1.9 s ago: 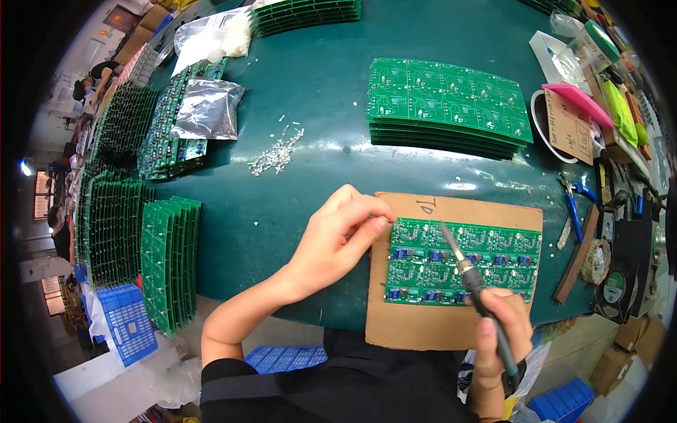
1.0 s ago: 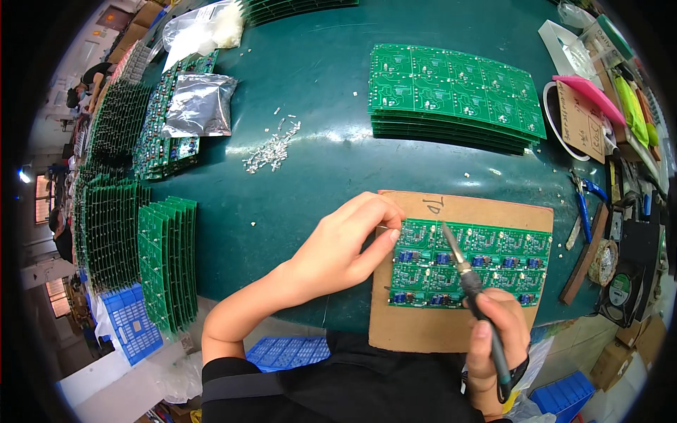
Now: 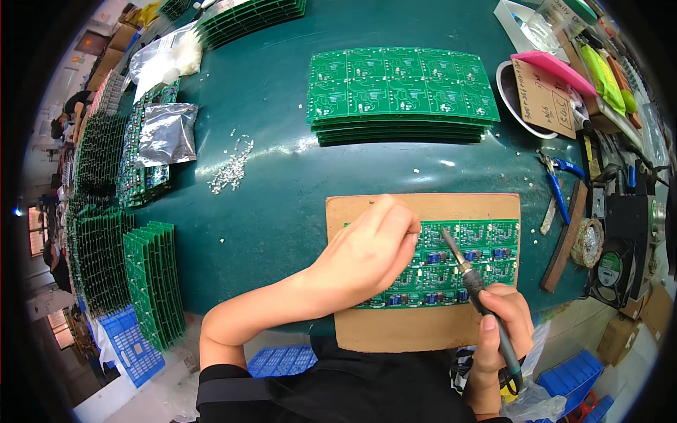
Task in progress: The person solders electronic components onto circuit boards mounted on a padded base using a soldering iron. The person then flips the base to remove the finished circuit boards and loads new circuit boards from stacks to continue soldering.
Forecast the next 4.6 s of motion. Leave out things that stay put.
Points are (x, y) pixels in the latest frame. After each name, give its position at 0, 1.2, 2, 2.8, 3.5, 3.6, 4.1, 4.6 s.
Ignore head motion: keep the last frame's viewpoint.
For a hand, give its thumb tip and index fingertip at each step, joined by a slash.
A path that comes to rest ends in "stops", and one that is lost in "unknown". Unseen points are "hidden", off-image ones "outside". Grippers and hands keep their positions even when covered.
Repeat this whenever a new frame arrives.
soldering iron: (473, 281) (500, 275) (526, 273) (569, 306) (393, 322) (392, 319) (438, 327) (428, 322)
thin solder wire: (420, 233) hidden hidden hidden (354, 267) (354, 266) (366, 266) (394, 268)
left hand: (408, 238)/(410, 227) (453, 231)/(456, 224) (483, 230)/(488, 221) (426, 236)/(434, 223) (342, 269)/(343, 269) (343, 269)/(344, 269) (351, 274)/(350, 269) (379, 270)/(380, 269)
right hand: (484, 317)/(485, 293) (507, 306)/(508, 286) (535, 303)/(535, 283) (564, 311)/(572, 296) (404, 350)/(403, 334) (403, 347)/(402, 332) (441, 358)/(446, 340) (434, 350)/(437, 334)

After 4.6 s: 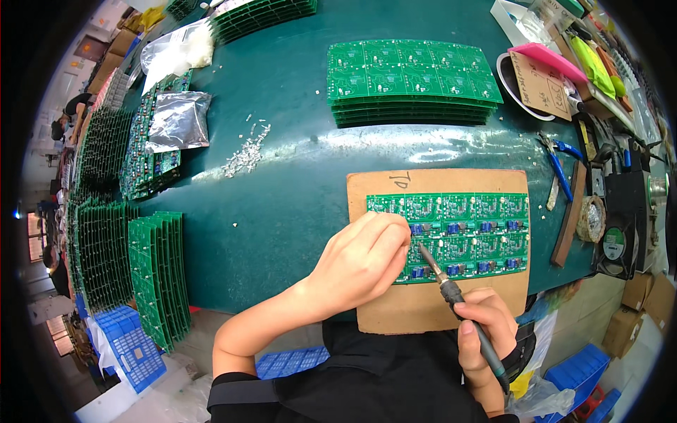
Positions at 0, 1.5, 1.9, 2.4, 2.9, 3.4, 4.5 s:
soldering iron: (452, 293) (578, 272) (489, 289) (465, 281) (513, 290) (510, 284) (540, 283)
left hand: (399, 246)/(401, 242) (426, 245)/(429, 239) (394, 245)/(398, 239) (393, 248)/(396, 242) (452, 250)/(462, 244) (463, 242)/(470, 238) (491, 238)/(500, 234)
right hand: (461, 321)/(461, 305) (578, 271)/(583, 258) (503, 316)/(509, 298) (473, 307)/(480, 291) (517, 316)/(522, 303) (513, 308)/(518, 296) (546, 306)/(550, 293)

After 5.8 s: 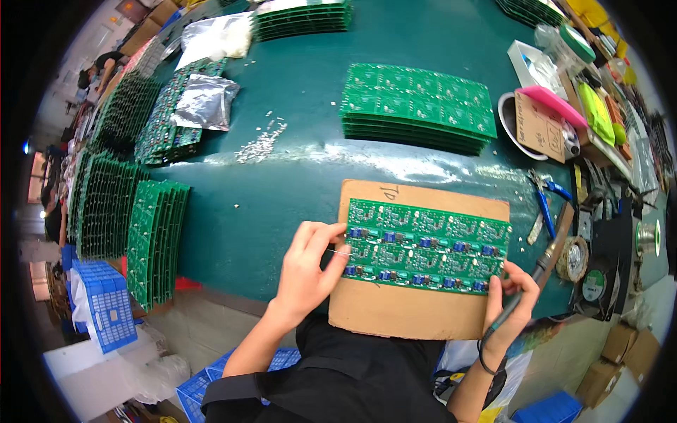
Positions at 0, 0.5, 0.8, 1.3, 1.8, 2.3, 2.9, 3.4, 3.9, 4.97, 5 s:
soldering iron: (532, 278) (528, 302) hidden hidden hidden hidden (567, 306) (531, 105) (515, 115) (514, 243) (513, 241)
cardboard and pink foam pad: (421, 261) (421, 261) (421, 261) (421, 261) (421, 261) (421, 261) (439, 256) (429, 83) (421, 87) (424, 260) (424, 260)
green circuit board panel: (426, 249) (393, 269) (216, 224) (132, 245) (139, 244) (140, 236) stops
green circuit board panel: (419, 96) (419, 96) (419, 96) (419, 96) (419, 96) (419, 96) (419, 96) hidden hidden (428, 250) (427, 249)
left hand: (347, 251)/(340, 231) (305, 269)/(299, 260) (175, 277)/(168, 280) (133, 292)/(126, 289) (141, 300)/(136, 293) (128, 316)/(124, 306) (346, 228)/(357, 204) (349, 81)/(347, 74) (348, 85)/(348, 84) (333, 235)/(356, 234) (334, 236)/(357, 233)
right hand: (496, 280)/(513, 277) (506, 279)/(522, 263) (507, 275)/(524, 251) (504, 257)/(512, 238) (499, 254)/(506, 237) (502, 284)/(512, 273) (543, 287)/(548, 289) (510, 107)/(523, 103) (498, 106)/(512, 105) (501, 277)/(507, 272) (501, 277)/(507, 272)

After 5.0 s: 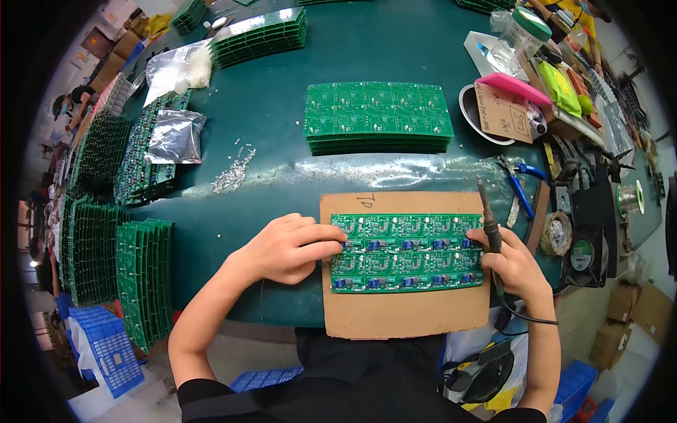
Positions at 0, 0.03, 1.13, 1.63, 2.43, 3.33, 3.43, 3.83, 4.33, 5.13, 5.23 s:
soldering iron: (492, 232) (491, 230) (374, 260) (369, 260) (401, 260) (438, 261) (460, 263) (465, 258) (494, 263) (500, 262) (528, 261)
thin solder wire: hidden hidden (325, 221) (329, 221) (369, 221) (402, 223) hidden hidden hidden hidden hidden
left hand: (314, 254)/(335, 249) (314, 254)/(336, 249) (324, 224)/(323, 219) (326, 221)/(327, 216) (358, 225)/(360, 217) (392, 226)/(394, 217) (392, 226)/(395, 217) (423, 226)/(423, 216) (421, 226)/(426, 217) (449, 224)/(452, 219) (448, 223)/(450, 218)
right hand: (485, 266)/(490, 261) (485, 266)/(490, 261) (383, 288)/(383, 267) (377, 288)/(377, 267) (410, 287)/(411, 270) (451, 286)/(450, 269) (468, 289)/(466, 271) (477, 283)/(475, 268) (504, 287)/(501, 271) (513, 285)/(511, 269) (535, 285)/(536, 270)

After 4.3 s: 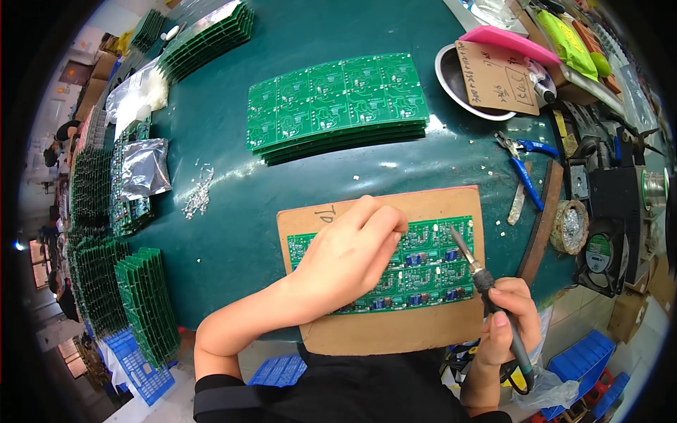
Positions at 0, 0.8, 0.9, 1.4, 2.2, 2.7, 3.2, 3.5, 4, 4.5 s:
soldering iron: (483, 281) (493, 277) (531, 268) (497, 303) (337, 328) (378, 329) (407, 334) (411, 326) (447, 329) (443, 318)
thin solder wire: hidden hidden hidden hidden (303, 282) (336, 283) hidden hidden hidden hidden
left hand: (393, 240)/(395, 230) (431, 230)/(432, 226) (428, 230)/(429, 225) (302, 260)/(301, 253) (296, 281)/(293, 280) (325, 282)/(323, 280) (326, 287)/(325, 283) (357, 280)/(358, 275) (364, 283)/(367, 279) (394, 273)/(398, 273)
right hand: (493, 314)/(493, 291) (507, 307)/(507, 284) (537, 300)/(540, 280) (491, 340)/(498, 317) (348, 352)/(345, 337) (388, 354)/(388, 337) (412, 362)/(415, 345) (422, 352)/(423, 334) (453, 358)/(456, 338) (453, 345)/(453, 328)

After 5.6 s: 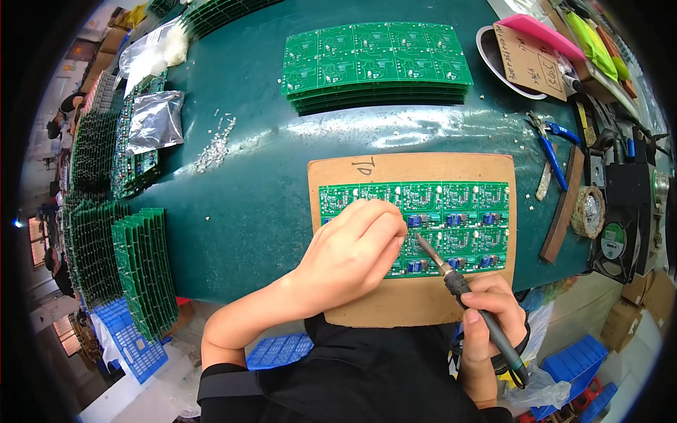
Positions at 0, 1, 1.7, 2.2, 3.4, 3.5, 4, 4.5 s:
soldering iron: (456, 283) (513, 286) hidden hidden (570, 264) (578, 217) (491, 53) (525, 65)
cardboard and pink foam pad: (414, 240) (414, 240) (414, 240) (414, 240) (454, 196) (453, 145) (376, 49) (377, 42)
green circuit board panel: (418, 231) (418, 231) (412, 234) (104, 268) (123, 288) stops
left hand: (395, 237)/(397, 230) (461, 235)/(471, 231) (392, 215)/(378, 195) (115, 302)/(116, 311) (320, 209)/(310, 178) (307, 174)/(294, 146) (288, 63)/(294, 58) (275, 71)/(283, 66)
right hand: (467, 308)/(473, 294) (526, 310)/(527, 296) (591, 274)/(594, 264) (581, 242)/(583, 226) (573, 218)/(583, 211) (555, 182)/(578, 182) (474, 50)/(484, 37) (488, 54)/(508, 46)

